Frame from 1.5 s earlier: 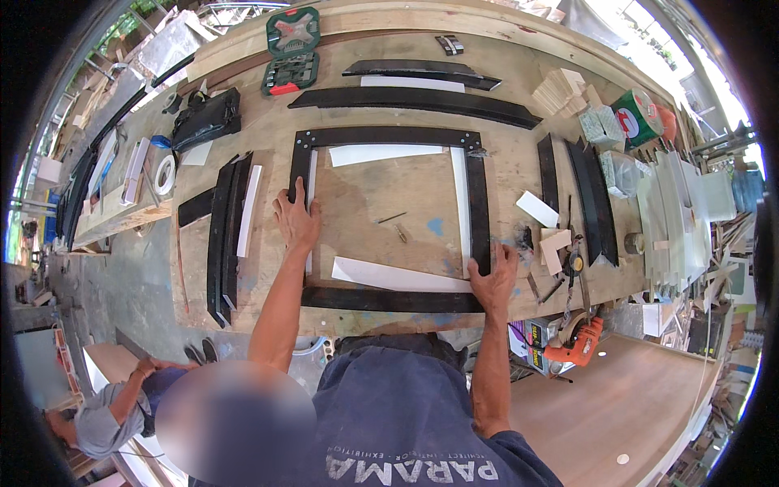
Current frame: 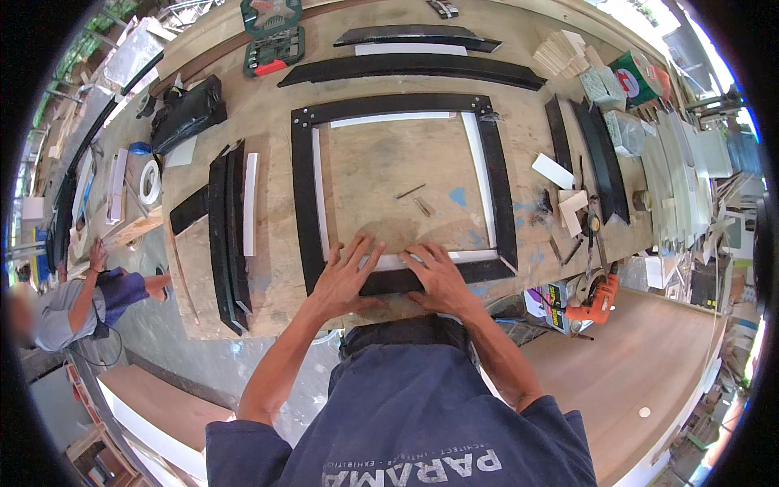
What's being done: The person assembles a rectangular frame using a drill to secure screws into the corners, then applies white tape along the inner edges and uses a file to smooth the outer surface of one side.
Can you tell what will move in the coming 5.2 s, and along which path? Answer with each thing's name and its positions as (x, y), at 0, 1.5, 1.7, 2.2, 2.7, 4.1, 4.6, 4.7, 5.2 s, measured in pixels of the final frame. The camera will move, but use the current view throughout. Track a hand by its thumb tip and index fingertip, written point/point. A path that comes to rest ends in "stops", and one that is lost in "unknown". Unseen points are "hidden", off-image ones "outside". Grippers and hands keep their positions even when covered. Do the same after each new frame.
left hand: (376, 304)/(380, 249) (309, 300)/(296, 285) (307, 302)/(300, 288) (303, 305)/(299, 289) (452, 279)/(450, 251) (471, 281)/(486, 249) (472, 286)/(483, 258) (473, 285)/(484, 259) (479, 279)/(486, 258)
right hand: (411, 296)/(400, 252) (506, 275)/(508, 264) (508, 273)/(507, 267) (505, 280)/(504, 267) (503, 269)/(507, 263) (482, 289)/(483, 274) (513, 272)/(515, 257) (509, 271)/(512, 258) (510, 266)/(512, 260)

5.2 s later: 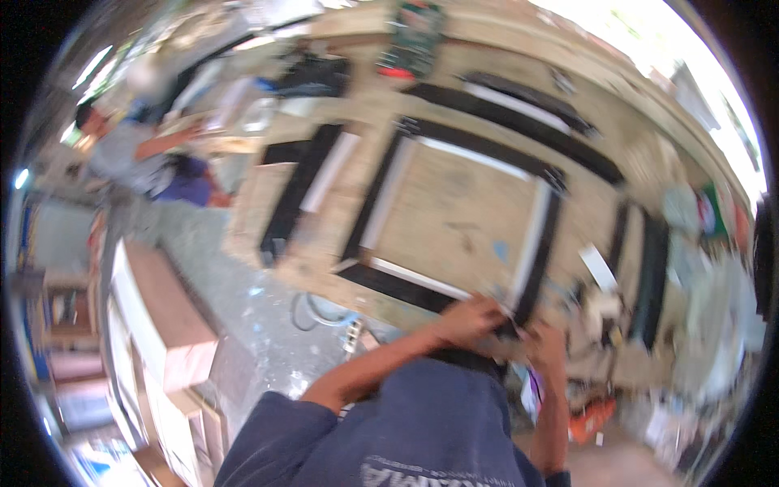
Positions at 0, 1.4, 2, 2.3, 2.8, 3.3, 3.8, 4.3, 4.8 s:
left hand: (488, 335)/(503, 319) (486, 336)/(505, 317) (495, 324)/(499, 308) outside/(561, 482) (436, 452)/(473, 431) (359, 288)/(349, 251) (357, 285)/(355, 263) (355, 283)/(352, 263) (320, 230)/(316, 218)
right hand: (522, 338)/(527, 335) (518, 329)/(527, 321) (512, 326)/(522, 319) (511, 329)/(522, 324) (514, 328)/(524, 325) (522, 338)/(525, 334) stops

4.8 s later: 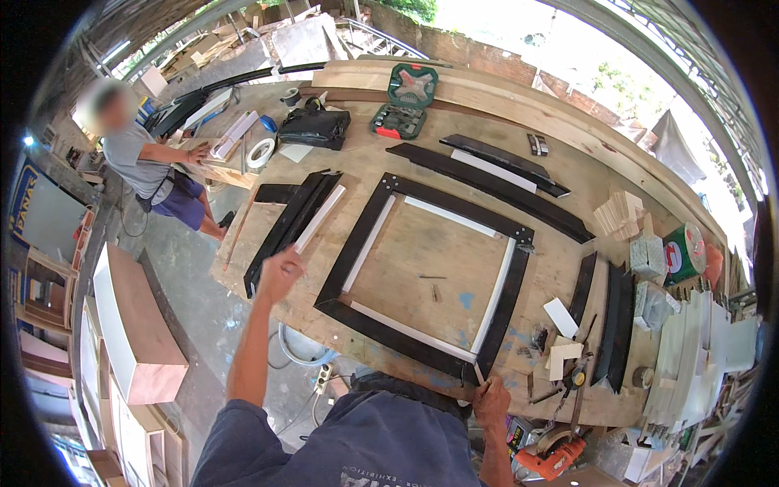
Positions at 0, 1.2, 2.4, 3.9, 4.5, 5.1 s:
left hand: (302, 268)/(300, 257) (446, 353)/(452, 347) (454, 391)/(495, 336) (459, 391)/(500, 340) (467, 364)/(470, 332) outside
right hand: (483, 384)/(489, 383) (484, 386)/(487, 386) (477, 368)/(483, 366) (477, 367)/(484, 363) (447, 334)/(453, 327) (458, 326)/(465, 317)

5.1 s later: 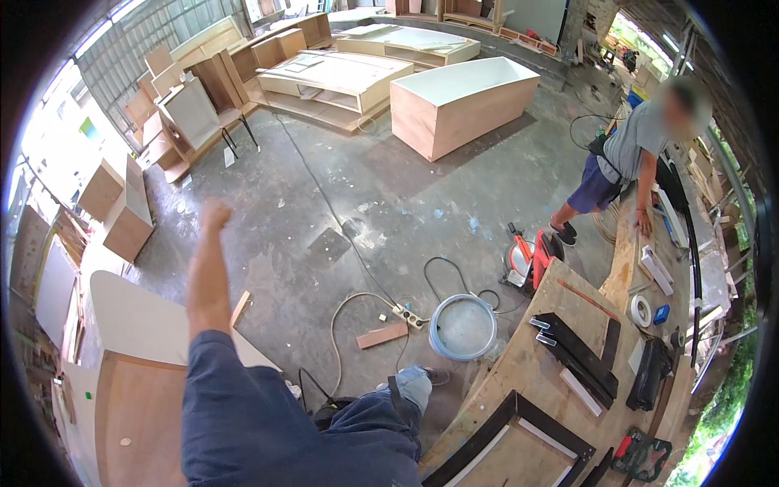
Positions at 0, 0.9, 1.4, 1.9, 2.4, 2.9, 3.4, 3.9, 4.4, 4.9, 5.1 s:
black mitred frame rail: (472, 447) (472, 447) (472, 447) (472, 447) (472, 447) (463, 444) stops
left hand: (225, 207)/(223, 211) (235, 230)/(225, 227) (185, 199)/(171, 196) (253, 209)/(243, 197) (449, 482)/outside (403, 483)/outside (401, 485)/outside (403, 483)/outside stops
right hand: (441, 480)/(445, 484) outside outside outside outside outside outside outside outside outside outside

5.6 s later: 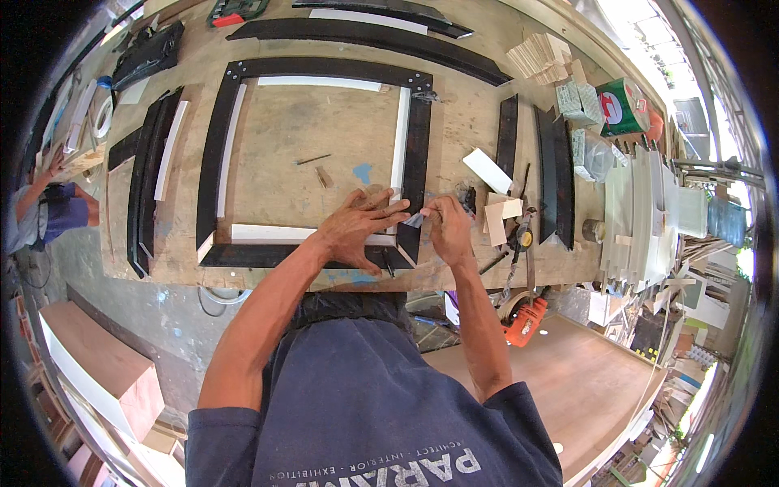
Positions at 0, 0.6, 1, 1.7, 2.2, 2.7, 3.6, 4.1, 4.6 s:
left hand: (371, 276)/(408, 214) (373, 276)/(408, 213) (367, 275)/(410, 218) (366, 276)/(411, 220) (262, 247)/(249, 232) (228, 269)/(219, 257) (249, 260)/(234, 238) (244, 262)/(230, 250) (232, 255)/(223, 242)
right hand: (425, 212)/(432, 209) (407, 257)/(419, 248) (384, 270)/(392, 265) (419, 244)/(423, 252) (294, 257)/(299, 246) (238, 251)/(237, 244) (248, 239)/(245, 230) (242, 253)/(234, 242) (252, 233)/(251, 227)

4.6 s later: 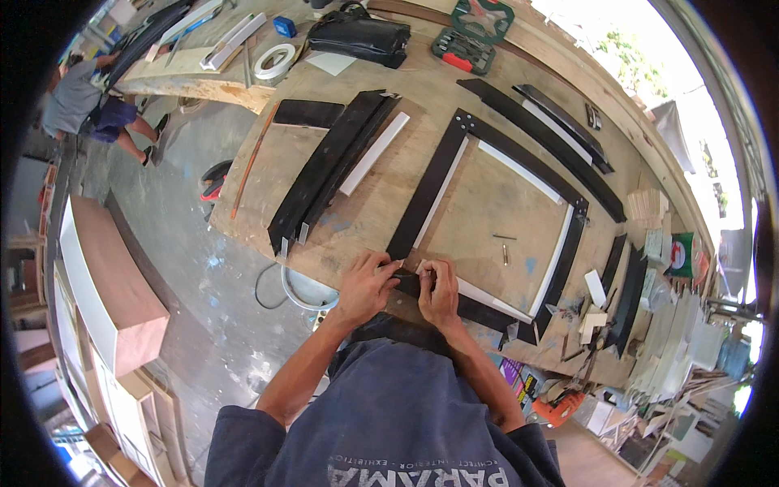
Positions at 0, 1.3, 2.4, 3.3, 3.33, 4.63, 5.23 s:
black mitred frame rail: (466, 308) (469, 308) (473, 309) (494, 314) (494, 314) (455, 309) (446, 303)
strip of clear protective film: (405, 275) (408, 288) (405, 280) (462, 310) (469, 319) (543, 364) (574, 449)
left hand: (398, 282)/(397, 267) (404, 310)/(405, 279) (401, 290)/(402, 279) (466, 339)/(465, 331) (468, 342)/(466, 334) (423, 247)/(420, 219) (412, 236)/(407, 215)
right hand: (425, 271)/(428, 266) (447, 260)/(450, 257) (448, 272)/(453, 260) (458, 262)/(466, 253) (460, 261)/(467, 253) (562, 399)/(568, 404) (584, 440)/(582, 430)

